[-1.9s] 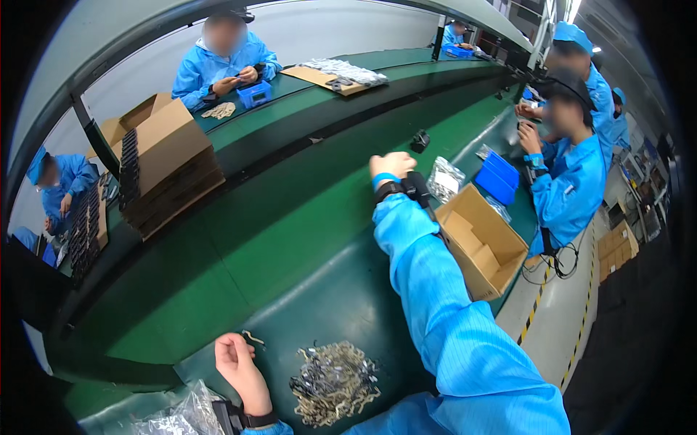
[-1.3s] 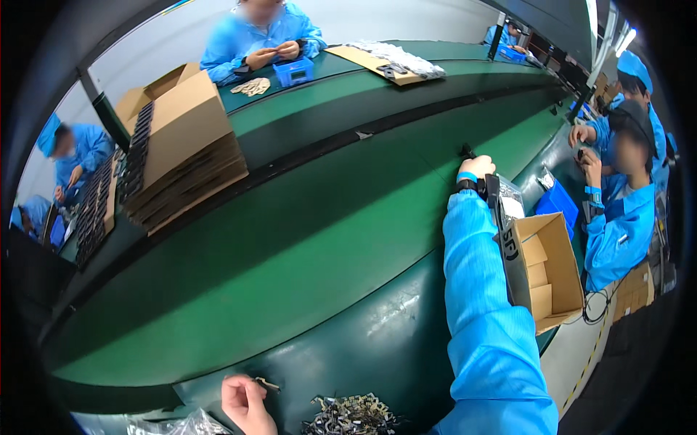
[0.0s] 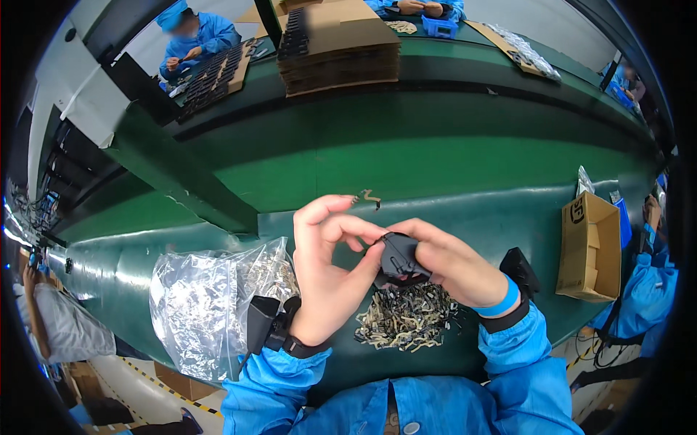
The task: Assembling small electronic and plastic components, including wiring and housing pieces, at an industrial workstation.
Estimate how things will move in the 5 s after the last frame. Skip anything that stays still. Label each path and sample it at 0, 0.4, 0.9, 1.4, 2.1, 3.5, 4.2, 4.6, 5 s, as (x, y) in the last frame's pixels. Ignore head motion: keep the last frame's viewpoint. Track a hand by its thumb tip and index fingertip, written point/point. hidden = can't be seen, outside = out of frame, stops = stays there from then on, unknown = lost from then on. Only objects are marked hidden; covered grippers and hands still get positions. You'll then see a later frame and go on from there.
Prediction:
black plastic housing: (400, 259) (392, 250) (379, 234) (424, 236) (395, 228) (419, 227) (408, 229) (397, 239) (399, 239)
thin gold flex cable: (368, 197) (354, 200) (342, 199) (360, 186) (346, 187) (401, 209) (387, 206) (390, 216) (386, 220)
left hand: (379, 243)/(342, 196) (371, 238)/(332, 199) (368, 227)/(333, 205) (410, 253)/(346, 195) (383, 233)/(331, 193) (340, 292)/(390, 233) (308, 264)/(378, 230) (335, 253)/(386, 231) (366, 256)/(386, 231)
right hand: (424, 239)/(383, 227) (433, 213)/(381, 230) (366, 276)/(385, 209) (435, 228)/(424, 212) (402, 260)/(410, 191) (389, 265)/(444, 200) (392, 261)/(420, 191) (385, 273)/(421, 193) (391, 272)/(408, 207)

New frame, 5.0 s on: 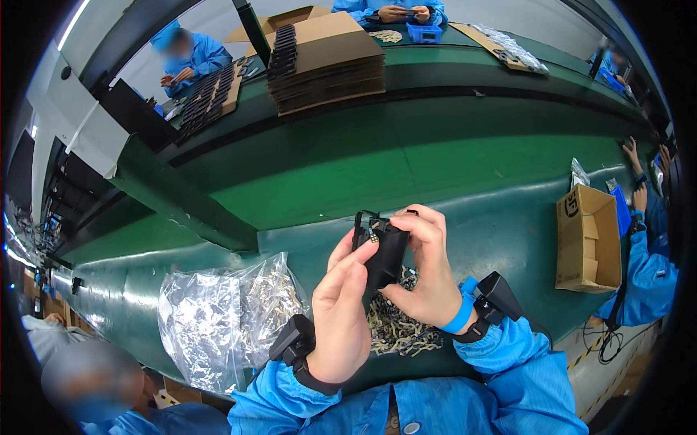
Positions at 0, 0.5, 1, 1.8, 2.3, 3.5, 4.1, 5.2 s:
black plastic housing: (381, 250) (370, 258) (368, 261) (364, 269) (370, 270) (377, 265) (378, 257) (589, 343)
thin gold flex cable: (372, 232) (375, 238) (379, 239) (364, 252) hidden (398, 268) hidden hidden
left hand: (356, 267)/(374, 243) (356, 261)/(362, 261) (353, 258)/(353, 273) (349, 257)/(343, 278) (355, 255)/(357, 258) (373, 262)/(373, 263) (358, 262)/(355, 258) (604, 320)/(598, 320)
right hand: (384, 281)/(393, 218) (383, 285)/(378, 242) (377, 284)/(371, 249) (378, 288)/(367, 255) (368, 303)/(370, 248) (390, 279)/(391, 261) (383, 275)/(389, 257) (592, 345)/(610, 319)

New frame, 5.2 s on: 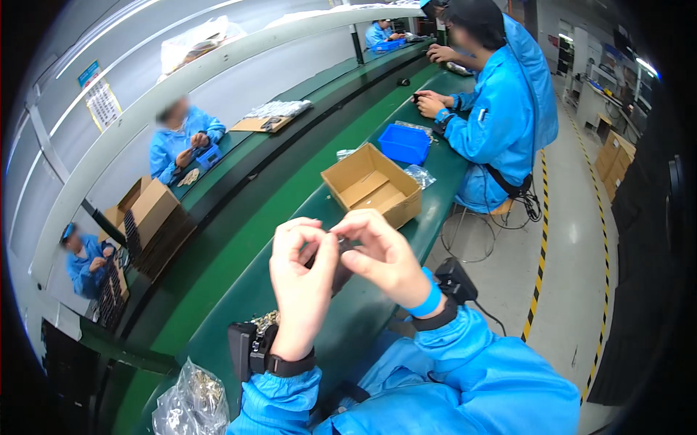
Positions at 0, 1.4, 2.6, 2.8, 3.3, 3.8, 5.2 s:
black plastic housing: (341, 261) (391, 190) (319, 208) (325, 209) (341, 206) stops
thin gold flex cable: hidden hidden (312, 183) (313, 183) (327, 172) (331, 193) (319, 181)
left hand: (335, 237)/(328, 243) (386, 183)/(381, 185) (297, 181)/(304, 185) (299, 184)/(306, 187) (308, 182)/(318, 178) (330, 201)/(328, 198) (314, 213)/(303, 188)
right hand: (343, 259)/(337, 232) (385, 196)/(392, 180) (326, 215)/(324, 177) (337, 209)/(336, 170) (357, 196)/(345, 169) (346, 195)/(347, 182) (338, 187)/(341, 179)

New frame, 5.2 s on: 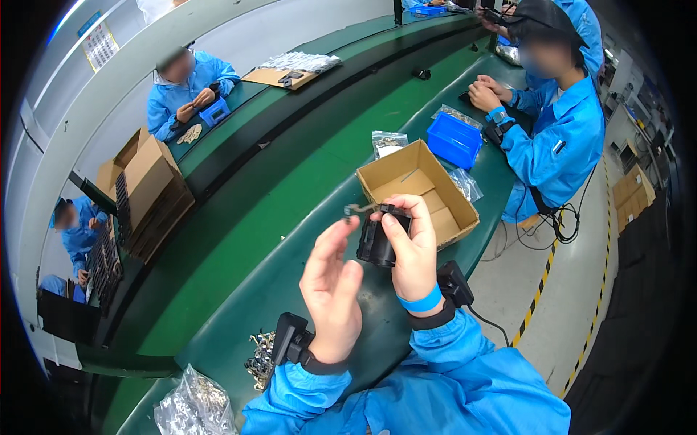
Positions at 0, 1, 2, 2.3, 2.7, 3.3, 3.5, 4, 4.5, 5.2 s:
black plastic housing: (382, 237) (385, 242) (385, 238) (383, 237) (373, 244) (340, 253) (342, 250) (344, 248) (347, 240) (344, 247)
thin gold flex cable: (363, 209) (370, 222) (371, 236) (368, 239) (354, 247) (312, 251) (315, 251) (337, 228) (350, 205) (347, 216)
left hand: (356, 267)/(341, 220) (366, 275)/(361, 236) (358, 276)/(373, 249) (353, 276)/(369, 252) (353, 261)/(355, 256) (317, 239)/(306, 263) (322, 240)/(311, 266) (313, 249)/(330, 239) (340, 251)/(349, 232) (327, 238)/(337, 242)
right hand: (386, 215)/(390, 202) (399, 229)/(391, 208) (411, 208)/(391, 203) (409, 206)/(391, 201) (394, 209)/(379, 204) (356, 232)/(349, 216) (354, 236)/(351, 214) (367, 229)/(358, 206) (365, 221)/(352, 204) (355, 224)/(346, 203)

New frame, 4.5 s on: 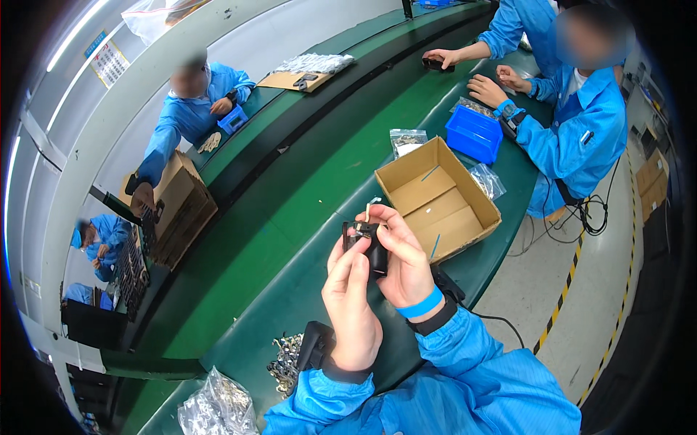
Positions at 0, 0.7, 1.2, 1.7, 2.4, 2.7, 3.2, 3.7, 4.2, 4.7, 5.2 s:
black plastic housing: (366, 247) (362, 253) (356, 253) (352, 255) (348, 254) (346, 253) (343, 255) (343, 253) (342, 252) (348, 248) (336, 272)
thin gold flex cable: (368, 211) (365, 223) (365, 225) (363, 232) (371, 241) (367, 239) (364, 243) hidden hidden hidden hidden
left hand: (358, 258)/(367, 239) (344, 246)/(356, 249) (346, 241)/(342, 245) (341, 240)/(336, 245) (342, 238)/(335, 244) (343, 241)/(335, 246) (336, 242)/(327, 246) (334, 244)/(331, 246) (333, 246)/(326, 240) (329, 257)/(337, 239) (320, 269)/(318, 255)
right hand: (383, 227)/(371, 209) (373, 230)/(364, 209) (368, 235)/(360, 213) (365, 238)/(362, 223) (360, 248)/(356, 234) (359, 249)/(353, 231) (355, 252)/(349, 236) (355, 251)/(354, 240) (354, 257)/(355, 244) (352, 255)/(346, 228) (343, 279)/(350, 222)

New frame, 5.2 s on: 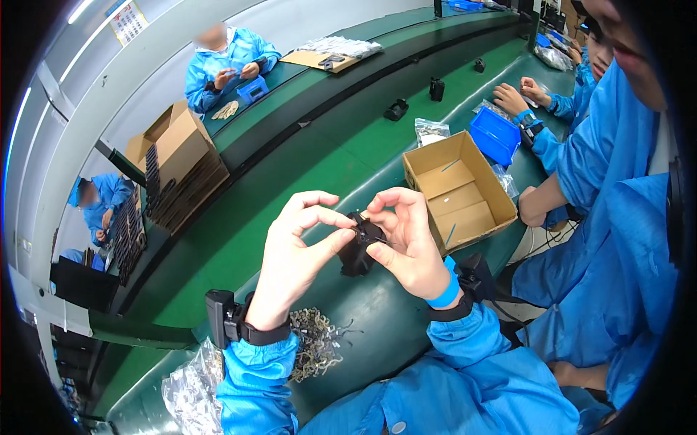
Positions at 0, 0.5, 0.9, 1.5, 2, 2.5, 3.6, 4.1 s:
black plastic housing: (360, 244) (344, 276) (253, 255) (223, 254) (216, 267) (206, 271) (186, 302) (186, 302)
black plastic housing: (396, 110) (396, 110) (396, 110) (396, 110) (380, 124) (364, 132) (251, 305) (258, 304)
left hand: (347, 237)/(345, 223) (327, 278)/(324, 269) (245, 261)/(240, 259) (217, 250)/(215, 251) (214, 270)/(208, 269) (209, 273)/(194, 267) (242, 316)/(238, 308) (263, 314)/(252, 310)
right hand: (369, 250)/(382, 194) (351, 285)/(348, 220) (327, 274)/(326, 228) (362, 167)/(365, 169) (383, 137)/(387, 123) (353, 135)/(361, 136) (288, 285)/(291, 284) (319, 317)/(318, 307)

